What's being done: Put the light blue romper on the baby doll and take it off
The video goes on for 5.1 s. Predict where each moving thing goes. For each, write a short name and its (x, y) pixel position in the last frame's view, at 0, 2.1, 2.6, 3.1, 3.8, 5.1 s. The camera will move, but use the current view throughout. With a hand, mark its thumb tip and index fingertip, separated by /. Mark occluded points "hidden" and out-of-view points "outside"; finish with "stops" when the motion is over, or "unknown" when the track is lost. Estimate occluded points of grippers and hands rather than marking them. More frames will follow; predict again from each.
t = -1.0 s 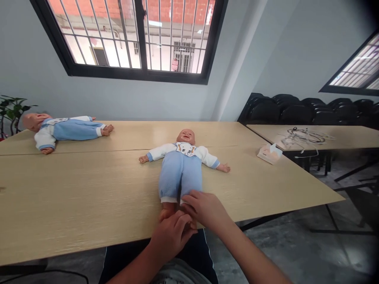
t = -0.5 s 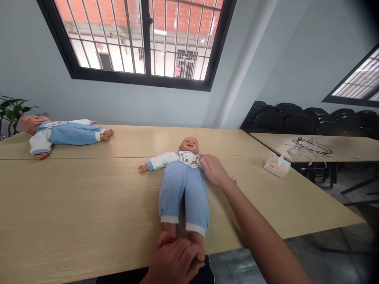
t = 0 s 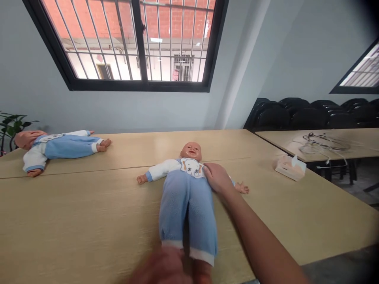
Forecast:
baby doll: (189, 181) (213, 155) (236, 143) (242, 139) stops
baby doll: (56, 146) (56, 146) (56, 146) (56, 146) (53, 140) (116, 151)
light blue romper: (67, 147) (67, 147) (67, 147) (67, 147) (65, 141) (126, 153)
left hand: (174, 248)/(182, 237) (164, 195)/(173, 189) unknown
right hand: (203, 167)/(201, 167) (198, 159)/(195, 153) (222, 138)/(221, 136) (226, 145)/(226, 139) (224, 160)/(223, 160) (205, 172)/(195, 163)

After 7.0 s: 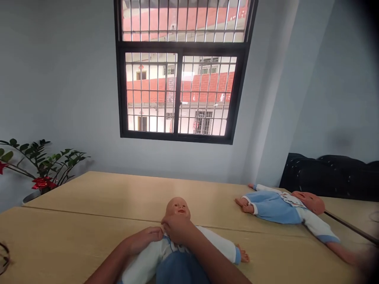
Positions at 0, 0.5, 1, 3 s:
baby doll: (178, 256) (180, 259) (183, 264) (188, 267)
light blue romper: (179, 270) (184, 273) outside (185, 279)
left hand: (164, 235)/(163, 242) (164, 240)/(157, 241) (158, 259)/(157, 261) (204, 244)/(204, 245)
right hand: (165, 227)/(163, 229) (168, 242)/(162, 238) unknown

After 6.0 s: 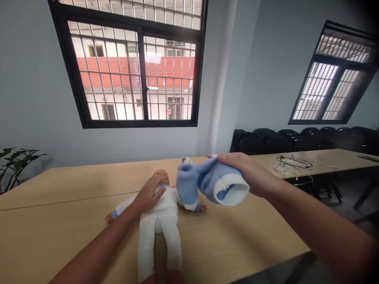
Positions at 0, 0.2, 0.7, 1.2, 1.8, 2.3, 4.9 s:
baby doll: (160, 209) (160, 204) (160, 204) (160, 204) (160, 204) (160, 204) (160, 194)
light blue romper: (204, 180) (183, 180) (178, 172) (169, 238) (168, 234) (171, 230) hidden
left hand: (164, 191)/(167, 182) (172, 212)/(169, 192) (148, 159)/(145, 147) (156, 231)/(163, 219) (165, 220)/(158, 213) (163, 225)/(163, 210) unknown
right hand: (215, 153)/(220, 167) (198, 151)/(204, 166) (192, 149)/(199, 159) (178, 221)/(181, 220) (174, 185)/(171, 190) (166, 201)/(160, 201) (138, 208)/(143, 214)

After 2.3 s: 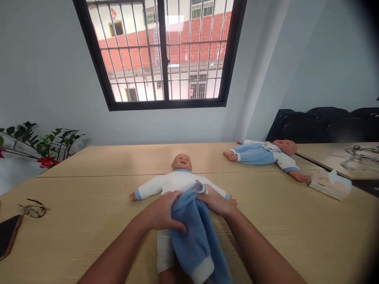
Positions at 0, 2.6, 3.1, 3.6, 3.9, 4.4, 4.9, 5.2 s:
baby doll: (181, 191) (183, 183) (188, 173) (186, 173) (184, 173) (184, 174) stops
light blue romper: (195, 229) hidden hidden (190, 220) (185, 226) (179, 219) (180, 223) (176, 210)
right hand: (190, 196)/(183, 192) (158, 197)/(164, 203) (180, 186)/(178, 175) unknown

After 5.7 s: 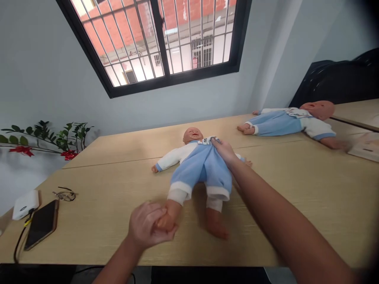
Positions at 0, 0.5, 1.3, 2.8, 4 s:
baby doll: (198, 158) (198, 165) (199, 166) stops
light blue romper: (203, 167) (203, 186) (203, 190) (201, 193) (204, 210)
left hand: (174, 222)/(166, 211) (183, 248)/(182, 237) (196, 175)/(204, 165) (209, 195)/(203, 190) (192, 212)/(209, 217)
right hand: (209, 137)/(208, 141) (212, 157)/(204, 152) (210, 175)/(206, 177) (216, 187)/(211, 181) (231, 182)/(228, 192)

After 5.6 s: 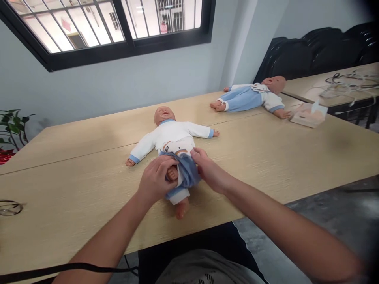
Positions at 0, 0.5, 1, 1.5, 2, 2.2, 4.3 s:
baby doll: (174, 144) (177, 142) (180, 142) (181, 146) (176, 147) (175, 147) (162, 161)
light blue romper: (182, 172) (185, 154) (186, 158) (193, 164) (188, 164) (187, 163) hidden
left hand: (174, 174)/(178, 164) (186, 180)/(183, 179) (214, 197)/(213, 183) (176, 158)/(172, 158) (163, 159)/(164, 159) (161, 163)/(160, 164) (194, 245)/(191, 239)
right hand: (189, 150)/(188, 148) (199, 129)/(196, 131) (206, 143)/(206, 140) (223, 180)/(220, 167) (204, 200)/(202, 186) (212, 185)/(213, 179) unknown

